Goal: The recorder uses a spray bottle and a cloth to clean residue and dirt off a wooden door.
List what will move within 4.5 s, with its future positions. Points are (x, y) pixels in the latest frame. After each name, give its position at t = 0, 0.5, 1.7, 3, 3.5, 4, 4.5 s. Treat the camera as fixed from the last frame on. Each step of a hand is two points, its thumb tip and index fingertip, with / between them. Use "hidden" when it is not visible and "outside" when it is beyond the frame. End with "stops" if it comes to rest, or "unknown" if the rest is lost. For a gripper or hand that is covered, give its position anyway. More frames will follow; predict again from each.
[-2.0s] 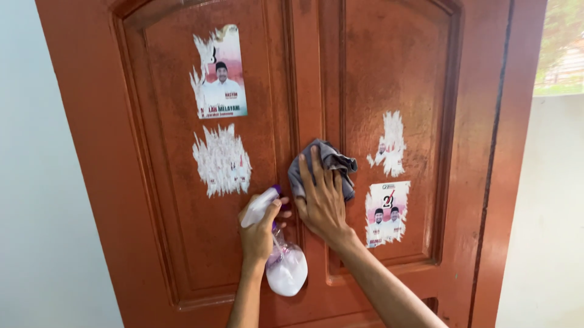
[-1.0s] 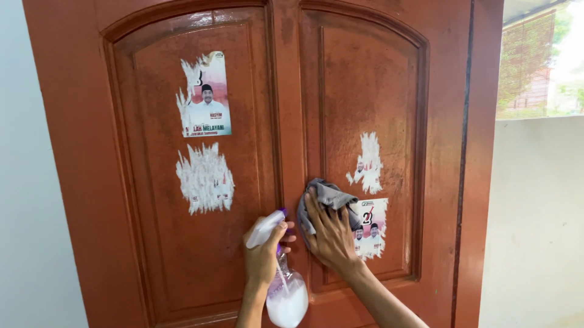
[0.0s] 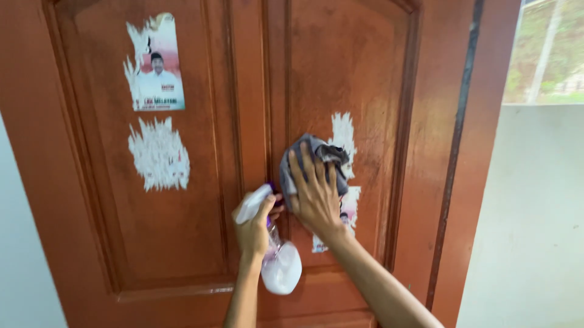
clear spray bottle with purple nozzle: (274, 241) (266, 230) (266, 233) (294, 234) (297, 233) (298, 233) (325, 235)
gray cleaning cloth: (313, 168) (312, 175) (331, 180) (345, 171) (347, 170) (344, 189) (361, 188)
left hand: (269, 197)/(270, 191) (265, 187)/(269, 181) (265, 190)/(269, 185) (296, 192)/(300, 189) (298, 191)/(302, 187) (298, 190)/(302, 186) (326, 190)/(329, 188)
right hand: (290, 190)/(293, 155) (289, 190)/(295, 160) (306, 189)/(318, 160) (320, 183)/(334, 153) (320, 182)/(334, 153) (319, 198)/(330, 171) (340, 206)/(348, 172)

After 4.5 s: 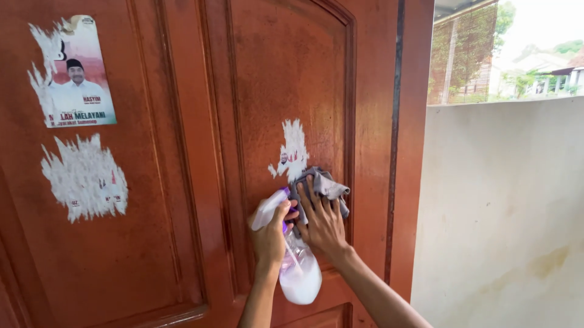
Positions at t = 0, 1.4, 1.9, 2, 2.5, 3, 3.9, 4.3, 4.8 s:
clear spray bottle with purple nozzle: (292, 248) (301, 242) (303, 242) (305, 245) (343, 241) (344, 246) outside outside outside
gray cleaning cloth: (318, 193) (334, 175) (332, 190) (338, 186) (368, 173) (384, 181) outside outside outside
left hand: (285, 202)/(287, 199) (292, 201)/(293, 198) (294, 201)/(296, 197) (296, 203)/(298, 200) (339, 199)/(338, 196) (339, 208)/(338, 207) unknown
right hand: (301, 215)/(302, 181) (313, 191)/(323, 162) (314, 205)/(319, 177) (320, 200)/(324, 172) (348, 191)/(352, 164) (370, 193)/(379, 169) outside outside outside

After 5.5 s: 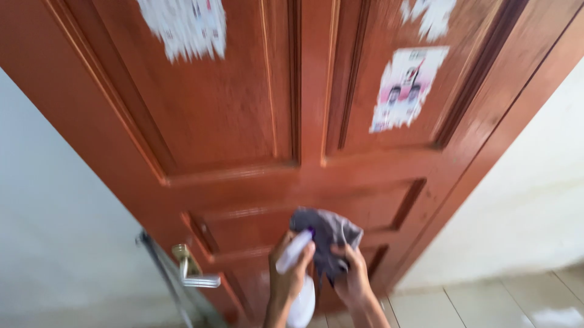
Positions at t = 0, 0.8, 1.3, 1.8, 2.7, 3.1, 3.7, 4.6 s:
clear spray bottle with purple nozzle: (298, 280) (313, 268) (364, 253) (403, 167) (411, 156) (413, 153) (433, 133) (436, 133)
gray cleaning cloth: (327, 237) (341, 236) (396, 230) (539, 108) (524, 72) (525, 76) (518, 90) (537, 74)
left hand: (311, 247)/(308, 249) (328, 241)/(326, 239) (381, 226)/(382, 220) (417, 129)/(415, 130) (416, 115)/(416, 115) (418, 109)/(417, 108) (434, 86)/(434, 91) (440, 88)/(438, 96)
right hand: (337, 250)/(332, 233) (348, 248)/(346, 235) (395, 241)/(395, 232) (516, 123)/(539, 97) (482, 85)/(520, 56) (483, 89)/(520, 61) (484, 95)/(521, 69) (500, 83)/(535, 56)

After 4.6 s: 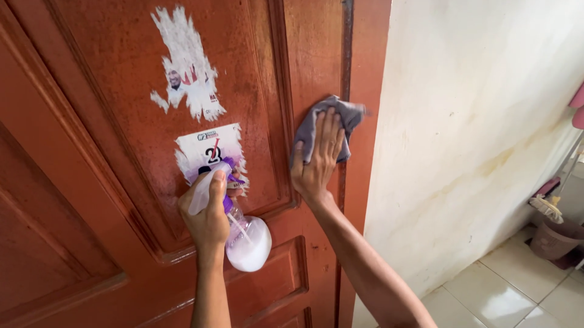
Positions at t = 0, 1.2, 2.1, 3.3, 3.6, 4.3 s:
gray cleaning cloth: (327, 128) (311, 141) (320, 140) (324, 134) stops
right hand: (302, 142)/(318, 114) (296, 157)/(304, 129) (296, 161)/(303, 132) (297, 152)/(316, 122) (297, 151)/(314, 120) (299, 150)/(309, 122)

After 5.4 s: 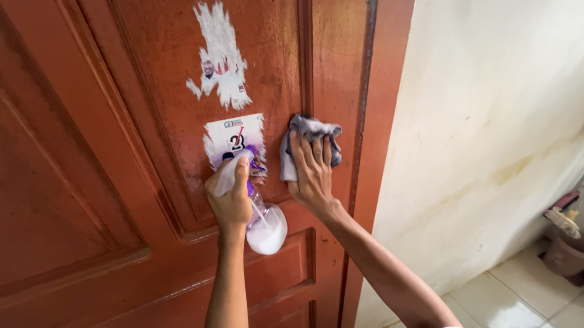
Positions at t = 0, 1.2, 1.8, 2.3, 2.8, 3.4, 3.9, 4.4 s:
gray cleaning cloth: (311, 145) (293, 146) (293, 135) (292, 143) (292, 158) (291, 143) stops
right hand: (294, 171)/(294, 132) (278, 176)/(284, 134) (274, 168)/(281, 125) (277, 169)/(281, 130) (279, 177)/(280, 141) (277, 173)/(277, 132) (272, 165)/(271, 127) (274, 169)/(272, 129)

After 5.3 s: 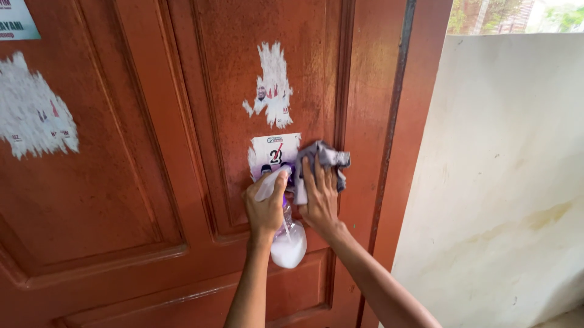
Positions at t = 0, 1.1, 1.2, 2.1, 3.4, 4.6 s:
clear spray bottle with purple nozzle: (285, 215) (250, 212) (249, 212) (250, 212) (246, 217) (248, 217)
gray cleaning cloth: (321, 170) (297, 157) (294, 169) (289, 166) (284, 156) (285, 163)
left hand: (282, 174)/(288, 176) (237, 171)/(249, 175) (237, 171)/(248, 173) (236, 169)/(247, 171) (234, 172)/(245, 172) (232, 175)/(244, 177)
right hand: (304, 186)/(308, 155) (278, 180)/(279, 147) (278, 186)/(279, 151) (277, 195)/(271, 154) (260, 197)/(265, 151) (264, 196)/(265, 158)

